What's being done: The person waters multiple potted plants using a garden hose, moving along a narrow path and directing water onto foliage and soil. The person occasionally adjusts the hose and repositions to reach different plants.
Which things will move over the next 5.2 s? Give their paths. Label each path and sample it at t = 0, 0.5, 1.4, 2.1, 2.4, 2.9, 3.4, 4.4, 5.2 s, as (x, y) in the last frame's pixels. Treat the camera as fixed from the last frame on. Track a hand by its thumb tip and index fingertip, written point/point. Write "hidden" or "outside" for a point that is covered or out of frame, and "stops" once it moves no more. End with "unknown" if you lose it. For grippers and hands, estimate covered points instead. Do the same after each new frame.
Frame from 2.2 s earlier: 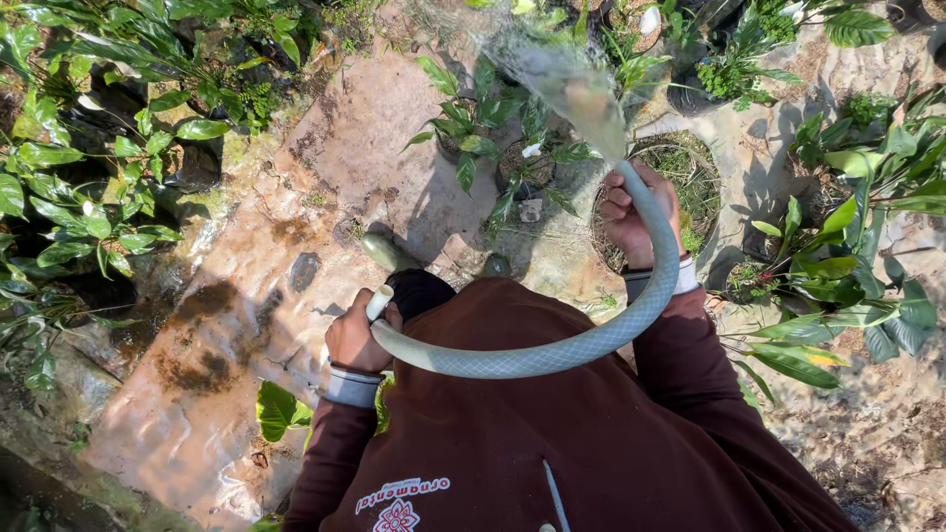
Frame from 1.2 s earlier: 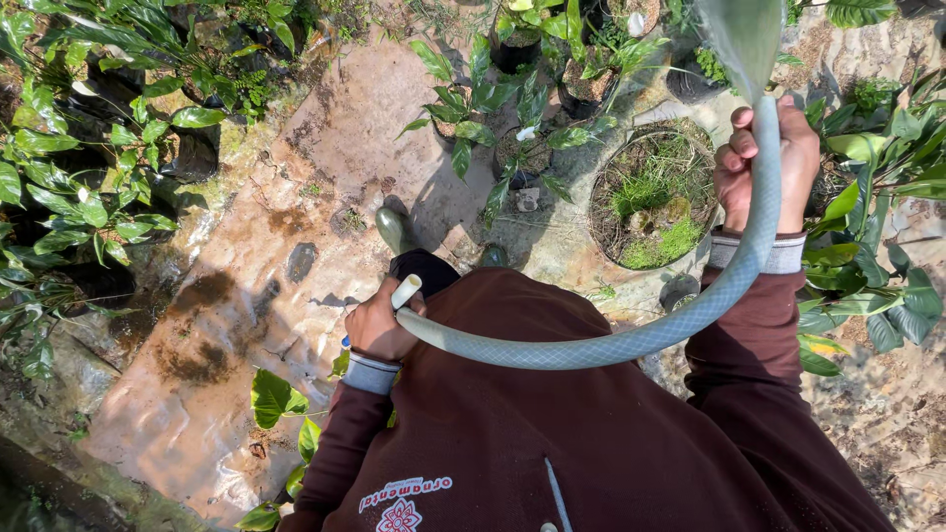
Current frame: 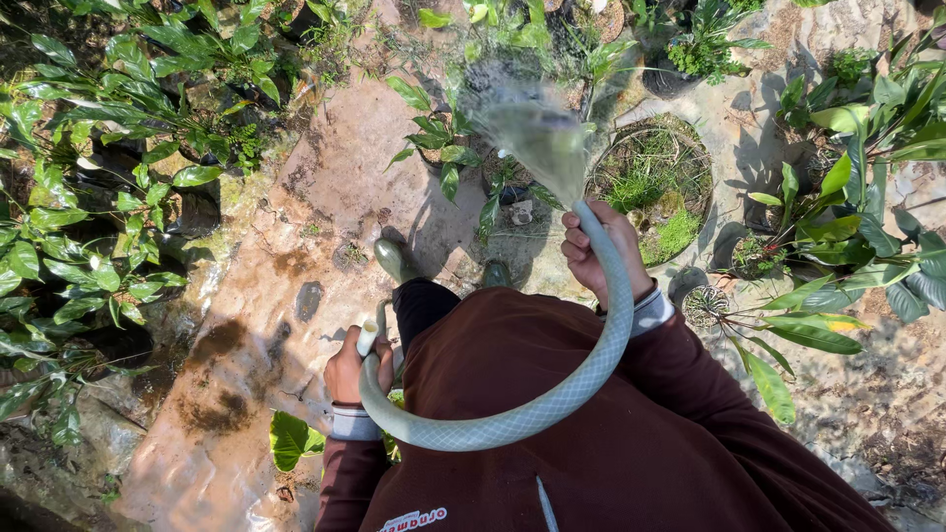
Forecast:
light blue garden hose: (540, 411) (513, 426) (536, 406) (549, 399) (563, 390) (562, 387) (554, 388) (594, 365) (616, 324)
left hand: (381, 339)/(369, 339) (375, 350)/(361, 351) (376, 353)/(367, 354) (378, 348)/(367, 352) (384, 345)/(372, 344) (383, 346)/(370, 347) (383, 345)/(373, 344) (401, 339)/(389, 335) (407, 333)/(388, 320)
right hand: (591, 199)/(584, 207) (546, 235)/(541, 243) (550, 225)/(542, 229) (566, 228)/(559, 234) (588, 241)/(587, 249) (588, 240)/(587, 250) (587, 240)/(584, 248) (658, 162)/(652, 164) (754, 111)/(746, 110)

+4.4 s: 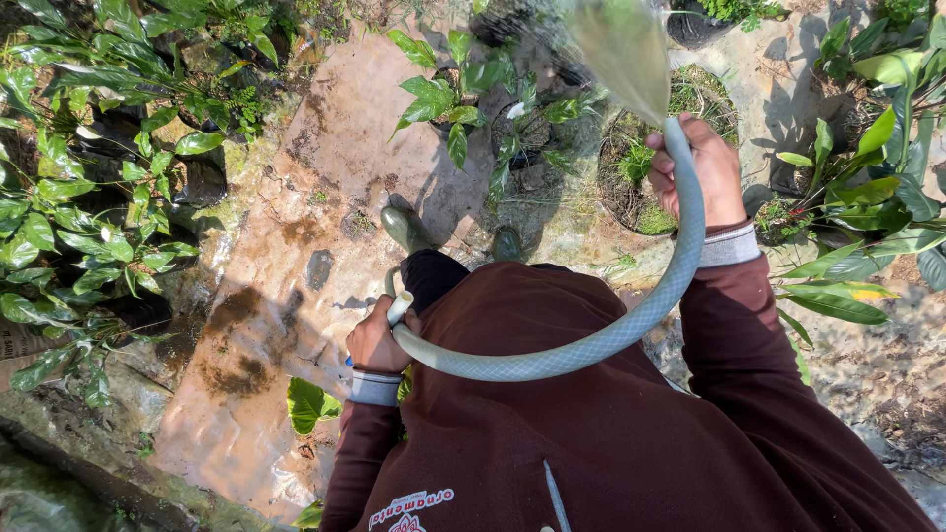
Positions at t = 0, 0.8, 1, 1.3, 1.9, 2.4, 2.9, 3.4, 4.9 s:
light blue garden hose: (606, 341) (631, 299) (633, 294) (632, 287) (634, 281) (636, 280) (634, 279) (634, 281) (600, 300)
left hand: (409, 314)/(396, 310) (415, 307)/(395, 294) (415, 305)/(394, 294) (412, 306)/(392, 294) (410, 305)/(391, 295) (411, 305)/(393, 293) (410, 304)/(390, 290) (410, 306)/(391, 292) (398, 312)/(379, 301)
right hand: (683, 123)/(676, 125) (797, 62)/(788, 61) (807, 56)/(799, 57) (800, 53)/(792, 52) (805, 47)/(797, 46) (805, 41)/(798, 40) (805, 42)/(796, 41) (806, 44)/(798, 43) (715, 87)/(707, 82)

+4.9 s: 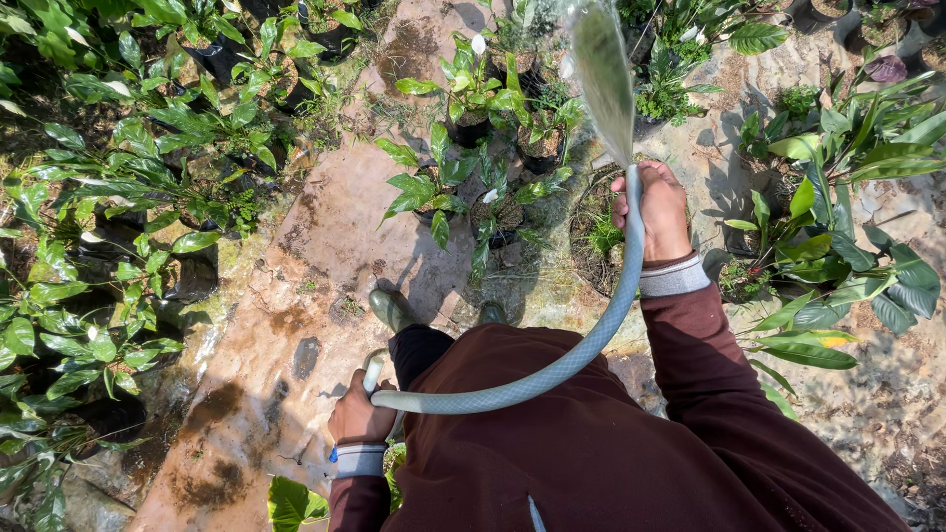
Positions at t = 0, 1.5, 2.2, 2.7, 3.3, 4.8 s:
light blue garden hose: (579, 355) (539, 402) (533, 409) (504, 437) (515, 434) (539, 410)
left hand: (389, 384)/(370, 374) (380, 392)/(362, 387) (381, 397)/(357, 386) (377, 397)/(359, 394) (379, 399)/(361, 394) (379, 387)/(365, 384)
right hand: (647, 168)/(640, 165) (581, 222)/(567, 230) (570, 231)/(556, 238) (534, 275)/(525, 287) (538, 270)/(526, 280) (577, 282)/(568, 290)

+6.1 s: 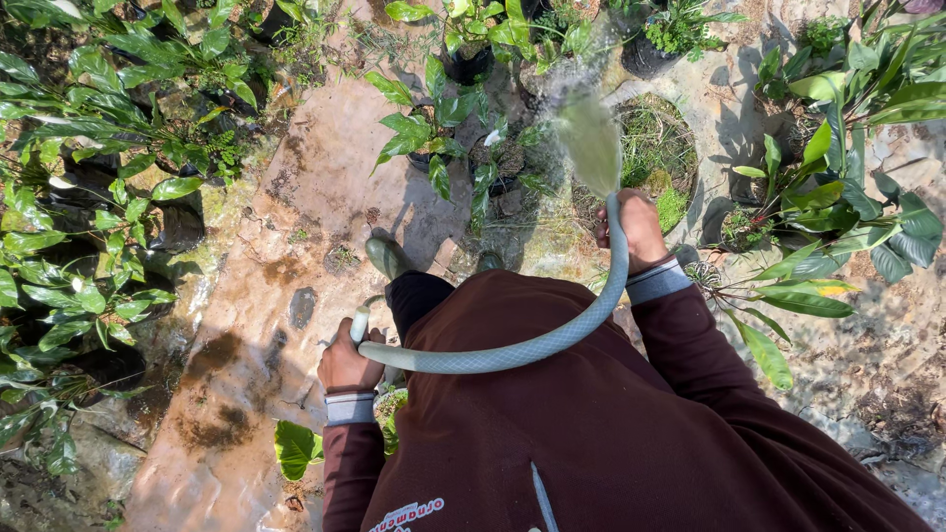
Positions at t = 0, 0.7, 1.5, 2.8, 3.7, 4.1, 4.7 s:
light blue garden hose: (547, 344) (568, 334) (570, 327) (527, 247) (587, 226) (661, 224) (726, 225)
left hand: (378, 329)/(361, 327) (384, 329)/(369, 326) (392, 326)/(374, 323) (360, 241)/(347, 237) (400, 242)/(382, 234) (468, 249)/(444, 234) (524, 261)/(499, 247)
right hand: (624, 197)/(608, 200) (656, 162)/(644, 163) (657, 158)/(647, 161) (670, 59)/(662, 63) (747, 16)/(740, 17) (819, 7)/(808, 12) (874, 30)/(861, 30)

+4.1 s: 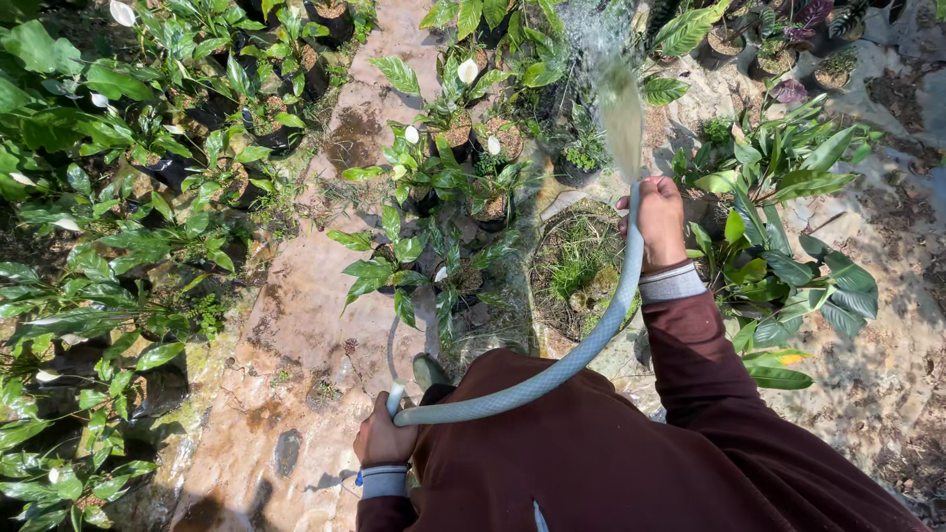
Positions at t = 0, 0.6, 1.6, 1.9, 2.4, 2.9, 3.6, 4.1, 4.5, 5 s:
light blue garden hose: (573, 362) (631, 353) (650, 366) (653, 364) (636, 374) (638, 367) (647, 372) (645, 402) (643, 433) (645, 448)
left hand: (412, 406)/(390, 393) (464, 409)/(441, 398) (476, 421)/(453, 409) (479, 425)/(453, 414) (478, 434)/(453, 427) (480, 431)/(456, 423) (477, 431)/(453, 422) (463, 449)/(442, 440) (444, 460)/(426, 447) (479, 496)/(462, 478)
right hand: (648, 179)/(643, 182) (699, 186)/(689, 187) (712, 202)/(699, 200) (711, 197)/(700, 199) (675, 216)/(666, 215) (677, 214)/(668, 214) (704, 208)/(695, 207) (727, 240)/(718, 238) (732, 271)/(720, 268) (750, 282)/(741, 279)

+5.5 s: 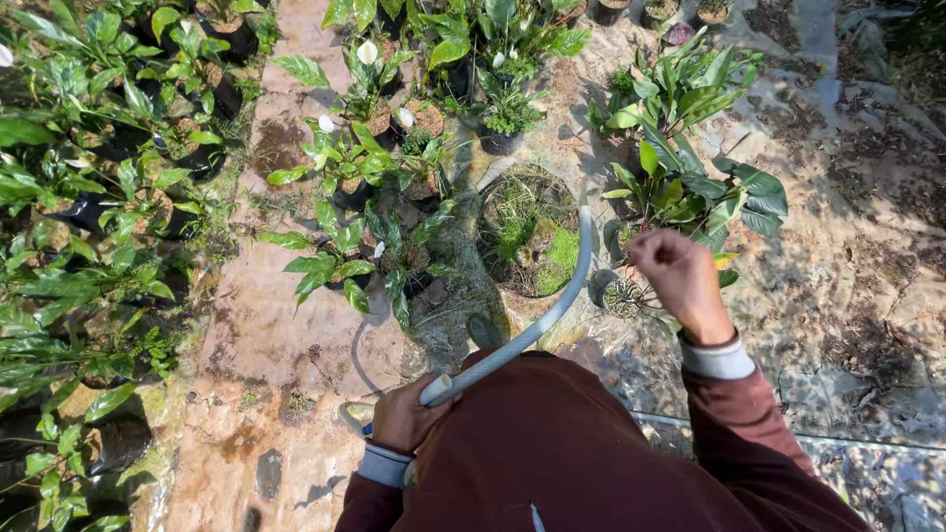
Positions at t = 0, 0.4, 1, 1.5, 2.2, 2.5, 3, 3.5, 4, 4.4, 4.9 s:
light blue garden hose: (535, 331) (518, 334) (514, 335) (515, 339) (522, 339) (529, 343) (558, 331) (560, 297) (571, 276) (569, 272) (563, 279)
left hand: (458, 399)/(444, 382) (462, 392)/(447, 373) (447, 408)/(434, 385) (452, 410)/(440, 378) (454, 407)/(444, 381) (437, 429)/(429, 416) (441, 422)/(430, 408) (428, 411)/(415, 389) (424, 371)/(409, 373) (418, 373)/(407, 380) (417, 377)/(409, 387)
right hand: (640, 259)/(645, 268) (573, 418)/(570, 386) outside/(707, 525) (792, 323)/(803, 311) (600, 414)/(615, 428) (630, 185)/(653, 188) (611, 176)/(597, 180) (618, 146)/(609, 153) (641, 110)/(633, 112) (635, 111)/(629, 113) (615, 125)/(609, 128)

